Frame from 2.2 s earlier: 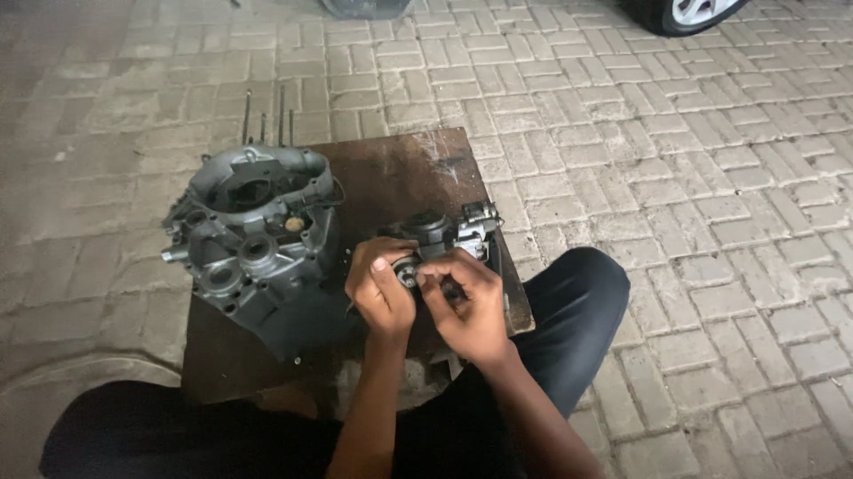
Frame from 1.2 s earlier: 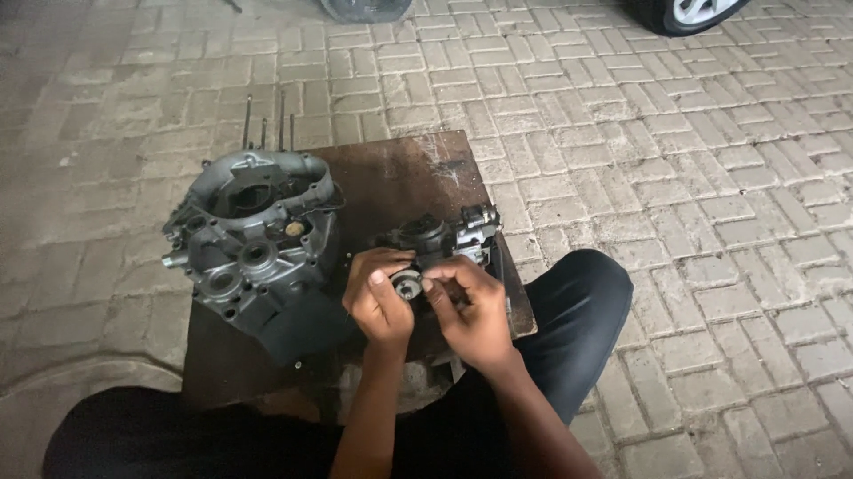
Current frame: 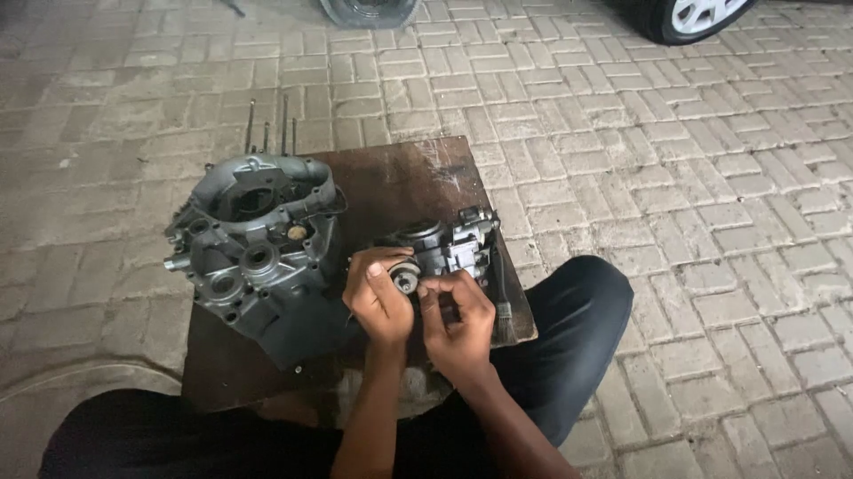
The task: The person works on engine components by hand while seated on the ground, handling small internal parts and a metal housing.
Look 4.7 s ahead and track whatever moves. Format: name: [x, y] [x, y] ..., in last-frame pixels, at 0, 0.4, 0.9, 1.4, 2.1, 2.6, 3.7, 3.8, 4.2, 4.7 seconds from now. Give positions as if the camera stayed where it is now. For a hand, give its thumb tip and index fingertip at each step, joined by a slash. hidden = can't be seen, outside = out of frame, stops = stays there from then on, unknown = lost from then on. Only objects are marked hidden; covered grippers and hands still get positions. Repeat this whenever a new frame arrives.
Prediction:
small scrap of sandpaper: [420, 285] [418, 271] [435, 308] [421, 284] [407, 270] [414, 276] [431, 273] [434, 272] [449, 295] [440, 316]
right hand: [426, 284]/[422, 288] [426, 270]/[420, 272] [442, 308]/[439, 303] [426, 281]/[423, 281] [412, 267]/[411, 267] [419, 275]/[418, 276] [435, 274]/[435, 277] [435, 276]/[435, 271] [449, 302]/[442, 298] [437, 329]/[443, 318]

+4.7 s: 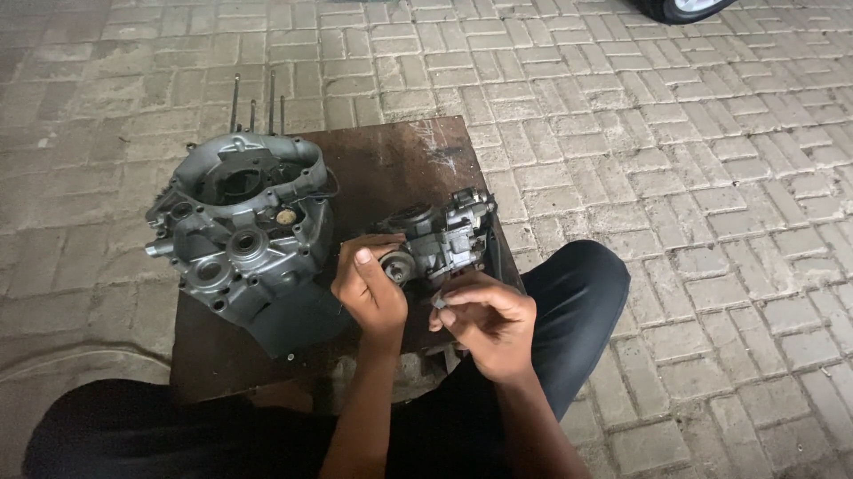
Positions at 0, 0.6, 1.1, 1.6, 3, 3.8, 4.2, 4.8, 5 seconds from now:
metal carburetor with round pulley: [432, 238] [432, 238] [430, 238] [431, 236] [429, 237] [417, 235] [413, 235] [409, 231] [407, 230]
small scrap of sandpaper: [439, 302] [428, 287] [425, 270] [417, 269] [413, 252] [411, 271] [402, 259] [392, 256] [397, 263]
right hand: [435, 315]/[442, 304] [427, 299]/[435, 289] [425, 281]/[429, 270] [422, 275]/[424, 267] [420, 260]/[417, 262] [424, 272]/[420, 272] [414, 256]/[408, 260] [403, 249]/[400, 251] [406, 260]/[401, 259]

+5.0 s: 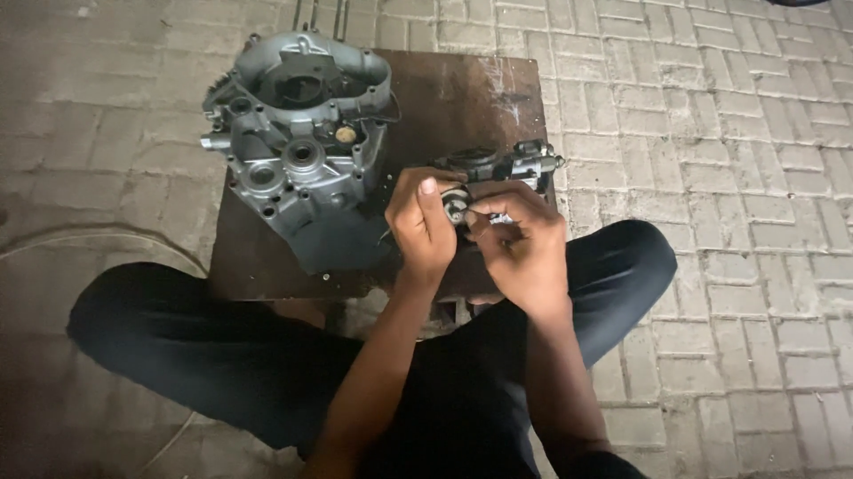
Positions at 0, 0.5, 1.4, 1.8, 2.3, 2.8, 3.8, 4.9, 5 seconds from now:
metal carburetor with round pulley: [486, 177] [491, 180] [493, 185] [495, 186] [497, 188] [498, 189] [503, 185] stops
small scrap of sandpaper: [467, 210] [468, 203] [462, 221] [467, 214] [467, 208] [470, 219] [472, 215] [473, 216] [484, 210]
right hand: [477, 210]/[472, 207] [479, 202]/[477, 202] [470, 217]/[471, 220] [471, 215]/[469, 216] [472, 209]/[473, 209] [475, 217]/[475, 222] [479, 215]/[481, 222] [481, 219]/[480, 224] [489, 212]/[485, 218]

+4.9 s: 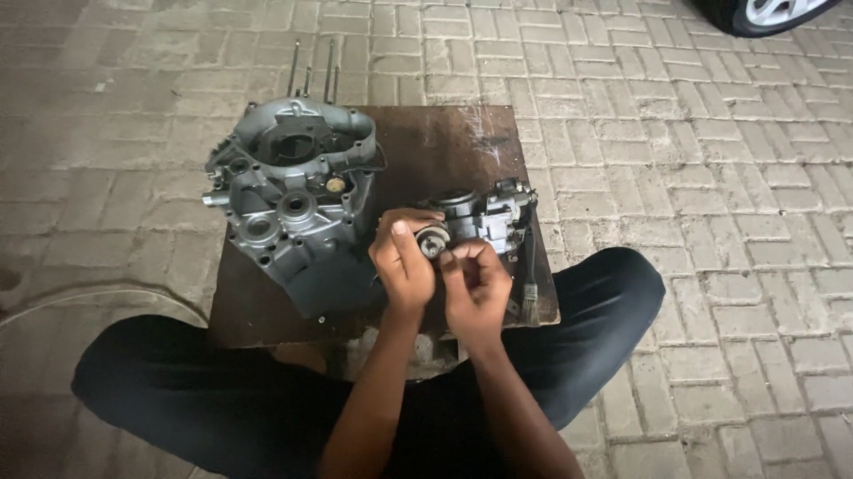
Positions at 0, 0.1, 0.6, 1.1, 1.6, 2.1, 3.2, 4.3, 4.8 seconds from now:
metal carburetor with round pulley: [468, 221] [468, 221] [471, 223] [474, 227] [472, 238] [480, 247] [477, 221] [469, 205] [466, 202]
small scrap of sandpaper: [444, 250] [453, 244] [449, 265] [453, 274] [457, 294] [444, 301] [475, 270] [468, 253] [463, 245]
left hand: [393, 220]/[439, 228] [395, 215]/[435, 230] [409, 219]/[439, 233] [425, 232]/[443, 247] [406, 264]/[449, 253] [398, 265]/[437, 274] [449, 272]/[451, 257] [420, 208]/[436, 226] [413, 197]/[432, 211]
right hand: [451, 253]/[451, 257] [458, 246]/[455, 251] [450, 263]/[459, 267] [449, 274]/[461, 278] [457, 290]/[467, 291] [442, 298]/[453, 303] [468, 270]/[482, 269] [467, 257]/[475, 254] [469, 243]/[468, 249]

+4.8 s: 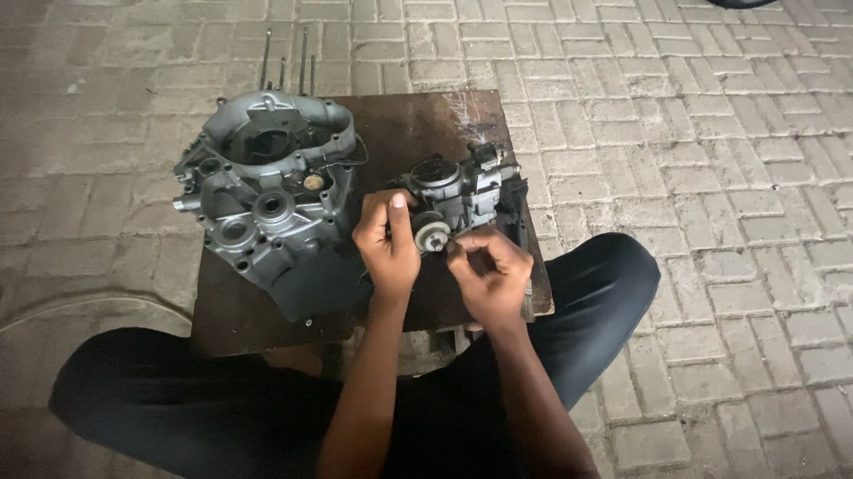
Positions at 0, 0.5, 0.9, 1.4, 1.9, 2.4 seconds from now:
small scrap of sandpaper: [449, 242] [447, 234] [451, 262] [450, 282] hidden hidden
left hand: [395, 195]/[416, 208] [387, 195]/[409, 207] [388, 193]/[408, 204] [385, 187]/[405, 199] [390, 197]/[410, 208] [412, 231]/[428, 228]
right hand: [456, 240]/[455, 246] [453, 234]/[456, 241] [455, 265]/[459, 261] [457, 295]/[450, 281] [468, 291]/[467, 282] [414, 332]/[418, 325]

